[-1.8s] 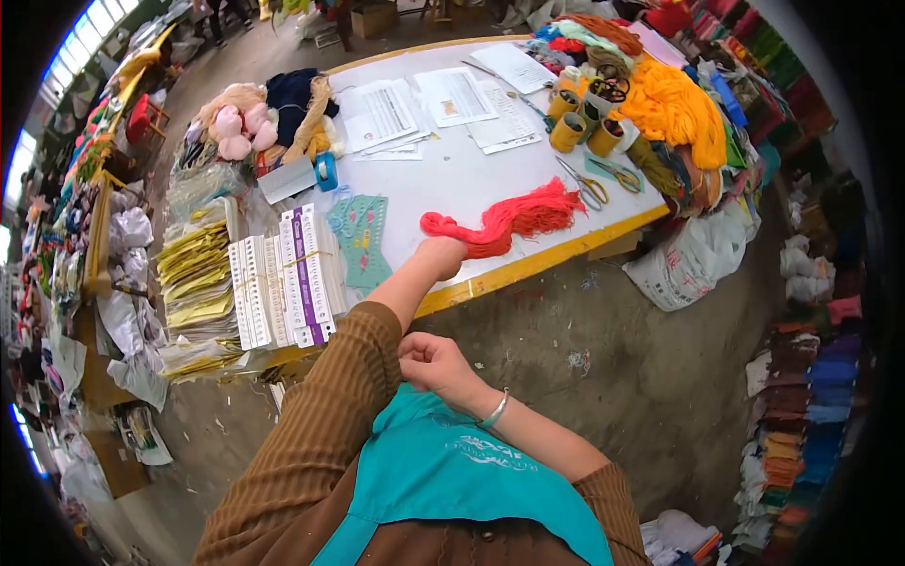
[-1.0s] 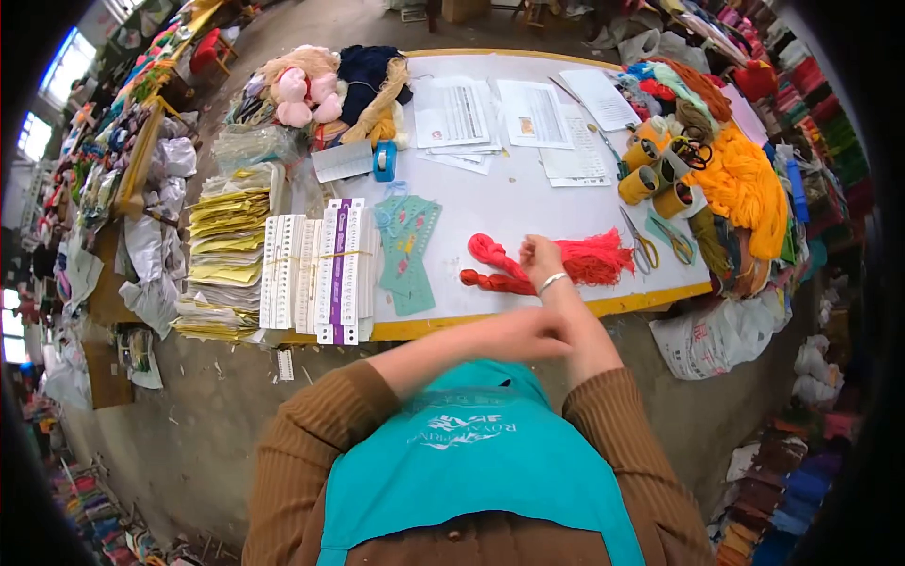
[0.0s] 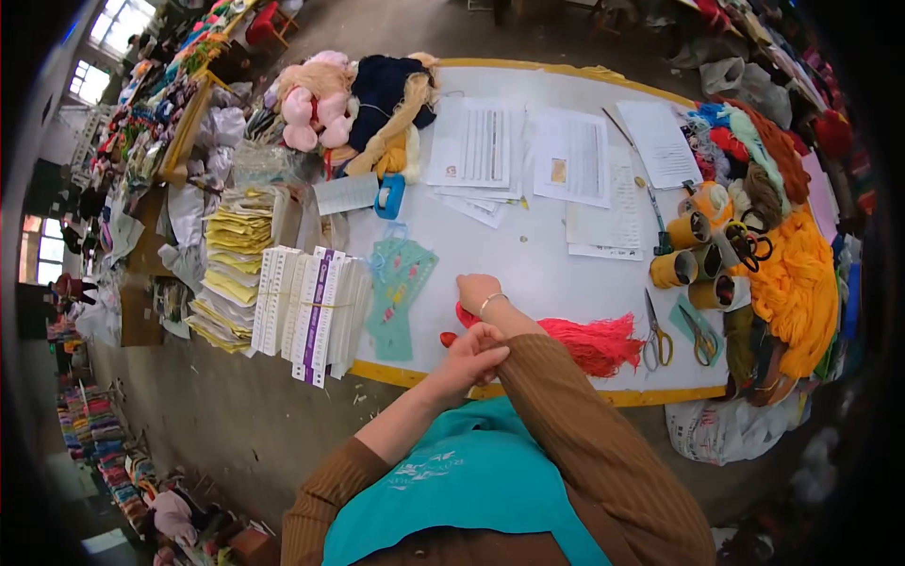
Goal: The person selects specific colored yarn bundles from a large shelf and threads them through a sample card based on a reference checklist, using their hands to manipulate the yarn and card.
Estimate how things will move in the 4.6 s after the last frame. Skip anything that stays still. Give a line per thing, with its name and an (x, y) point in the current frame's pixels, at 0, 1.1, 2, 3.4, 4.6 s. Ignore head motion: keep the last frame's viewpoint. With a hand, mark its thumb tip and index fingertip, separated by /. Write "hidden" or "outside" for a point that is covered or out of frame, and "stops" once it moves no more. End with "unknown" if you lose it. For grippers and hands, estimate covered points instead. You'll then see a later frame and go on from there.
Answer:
left hand: (507, 346)/(500, 341) (379, 505)/(377, 509) (397, 400)/(398, 413) (418, 300)/(428, 318) (419, 297)/(429, 318)
right hand: (464, 292)/(464, 291) (496, 185)/(493, 174) (522, 261)/(520, 272) (523, 284)/(516, 301) (500, 221)/(494, 203)

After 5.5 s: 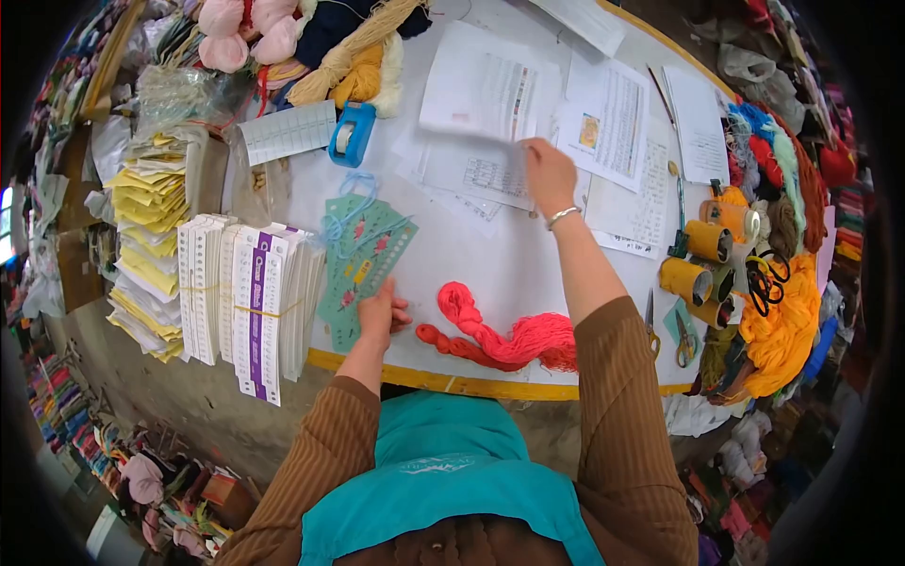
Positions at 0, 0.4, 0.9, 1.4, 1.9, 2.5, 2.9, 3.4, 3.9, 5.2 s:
printed color checklist sheet: (484, 88) (580, 142) (515, 437) (408, 429) (385, 457) (392, 470) (401, 461) (417, 450) (417, 448) (338, 448)
left hand: (390, 278)/(402, 304) (391, 277)/(402, 302) (431, 433)/(418, 378) (368, 467)/(382, 447) (337, 487)/(353, 470) (314, 496)/(324, 478) outside outside outside (270, 545)/(234, 515)
right hand: (529, 152)/(525, 147) (627, 188)/(618, 183) (590, 450)/(588, 444) (499, 498)/(512, 473) (445, 492)/(443, 484) (451, 501)/(448, 492) (461, 496)/(458, 487) (473, 491)/(471, 482) (472, 489)/(470, 480) (393, 488)/(389, 481)

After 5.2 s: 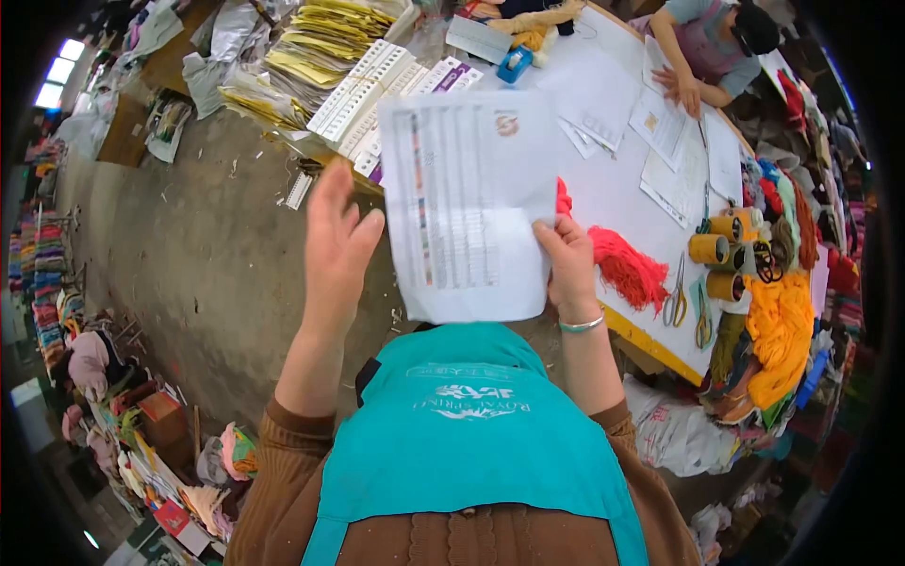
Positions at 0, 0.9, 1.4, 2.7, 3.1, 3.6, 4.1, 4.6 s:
printed color checklist sheet: (470, 207) (408, 222) (383, 260) (402, 248) (402, 251) stops
green perforated sample card with ribbon: (510, 112) (510, 112) (510, 112) (477, 146) (479, 140) (483, 143) (487, 142) (490, 153)
left hand: (372, 222)/(346, 175) (388, 287)/(392, 272) (382, 322)/(382, 313) (393, 309)/(398, 299) stops
right hand: (537, 225)/(532, 221) (509, 221)/(503, 225) (505, 161)/(496, 149) (500, 152)/(490, 149) (502, 160)/(497, 160) (501, 158)/(500, 155) (509, 137)/(509, 135) (510, 139)/(509, 136)

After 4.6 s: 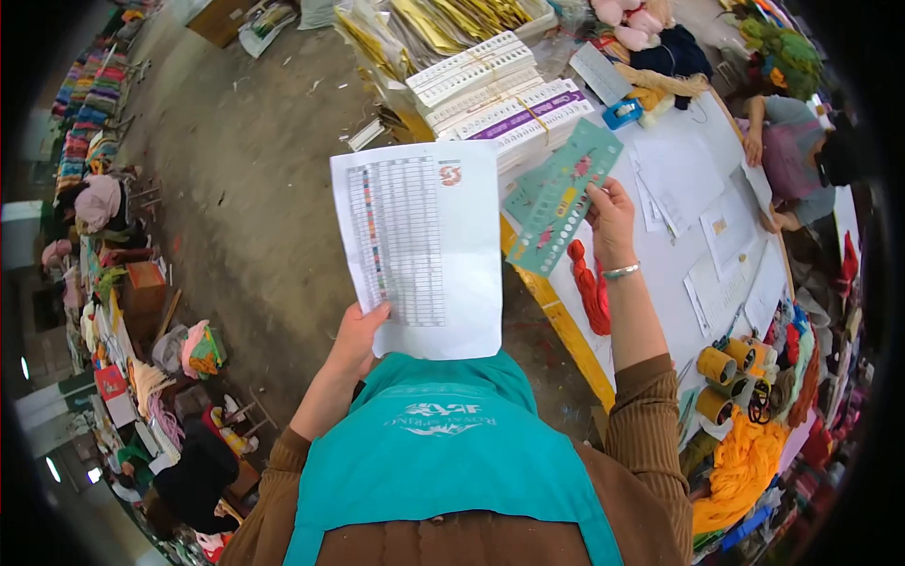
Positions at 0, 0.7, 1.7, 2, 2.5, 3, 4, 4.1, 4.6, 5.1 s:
printed color checklist sheet: (421, 250) (416, 242) (424, 243) (455, 261) (563, 346) (616, 418) (624, 425) (623, 424) (615, 421) (591, 421)
gold-handled scissors: (680, 432) (680, 432) (680, 432) (680, 432) (680, 432) (683, 425) (662, 418) stops
left hand: (389, 306)/(398, 293) (387, 301)/(393, 287) (390, 302)/(392, 286) (397, 311)/(402, 291) (510, 389)/(508, 364) (586, 471)/(578, 449) (596, 475)/(590, 455) (595, 475)/(587, 455) (586, 474)/(579, 453) (558, 472)/(554, 454)
right hand: (590, 185)/(591, 181) (573, 186)/(572, 178) (557, 204)/(563, 196) (534, 310)/(529, 310) (610, 461)/(607, 461) (678, 445)/(681, 442) (681, 443)/(690, 442) (678, 444)/(693, 438) (686, 442)/(695, 441) (689, 447)/(688, 448)

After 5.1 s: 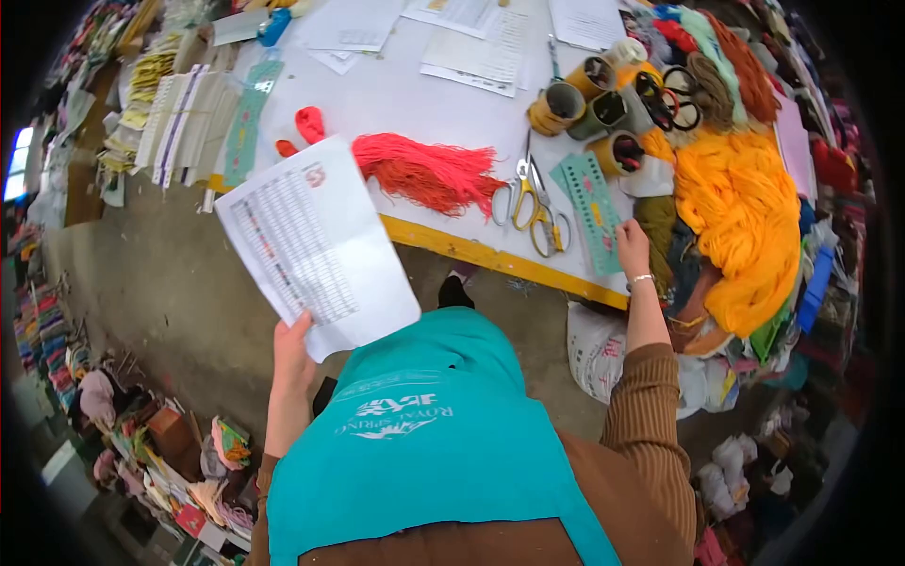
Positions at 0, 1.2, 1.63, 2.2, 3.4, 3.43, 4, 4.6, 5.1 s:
printed color checklist sheet: (318, 248) (343, 239) (344, 239) (345, 240) (339, 241) (339, 242) (330, 250) (214, 294) (157, 332)
green perforated sample card: (594, 212) (589, 201) (582, 192) (582, 189) (544, 226) (544, 227) (549, 219) (365, 252) (199, 276)
left hand: (307, 312)/(311, 299) (329, 304)/(331, 290) (330, 304)/(330, 291) (331, 304)/(333, 290) (327, 307)/(330, 292) (327, 307)/(330, 293) (317, 309)/(322, 297) (222, 342)/(229, 329) (172, 365)/(176, 354)
right hand: (618, 227)/(621, 230) (618, 228)/(631, 212) (604, 228)/(617, 193) (607, 233)/(619, 193) (561, 247)/(573, 238) (560, 246)/(573, 236) (548, 206)/(566, 188) (373, 250)/(375, 247) (196, 295)/(198, 295)

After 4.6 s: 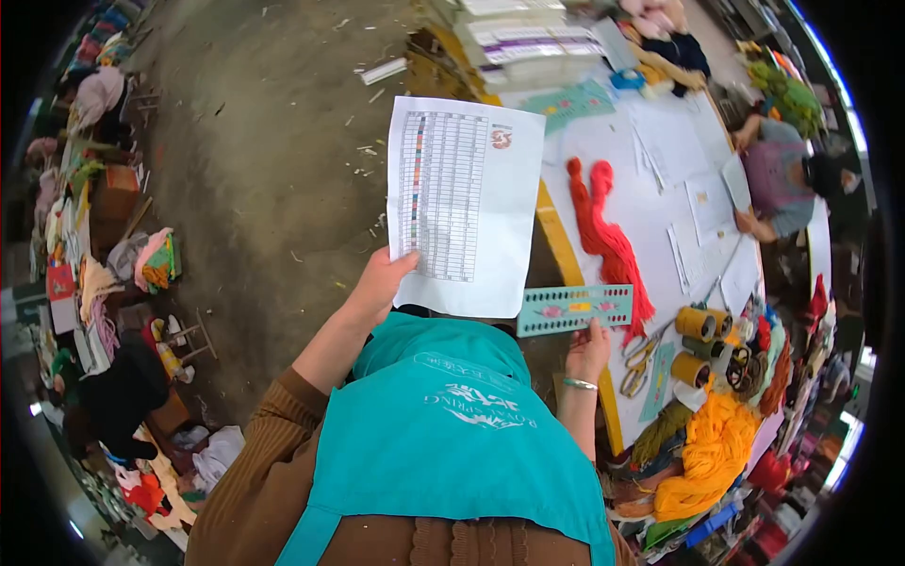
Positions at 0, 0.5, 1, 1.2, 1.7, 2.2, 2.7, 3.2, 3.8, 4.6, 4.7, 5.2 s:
printed color checklist sheet: (464, 207) (287, 130) (212, 68) (193, 63) (163, 26) outside outside outside outside outside stops
green perforated sample card: (575, 308) (402, 146) (267, 32) (242, 25) (197, 6) outside outside outside outside hidden hidden hidden
left hand: (416, 254)/(426, 247) (265, 183)/(278, 176) (200, 103)/(209, 103) (180, 87)/(188, 86) (150, 49)/(156, 48) (156, 17)/(160, 16) (146, 4)/(149, 3) outside outside outside stops
right hand: (595, 320)/(595, 318) (394, 163)/(394, 163) (261, 48)/(256, 51) (237, 41)/(234, 43) (199, 7)/(196, 12) outside outside outside outside outside stops

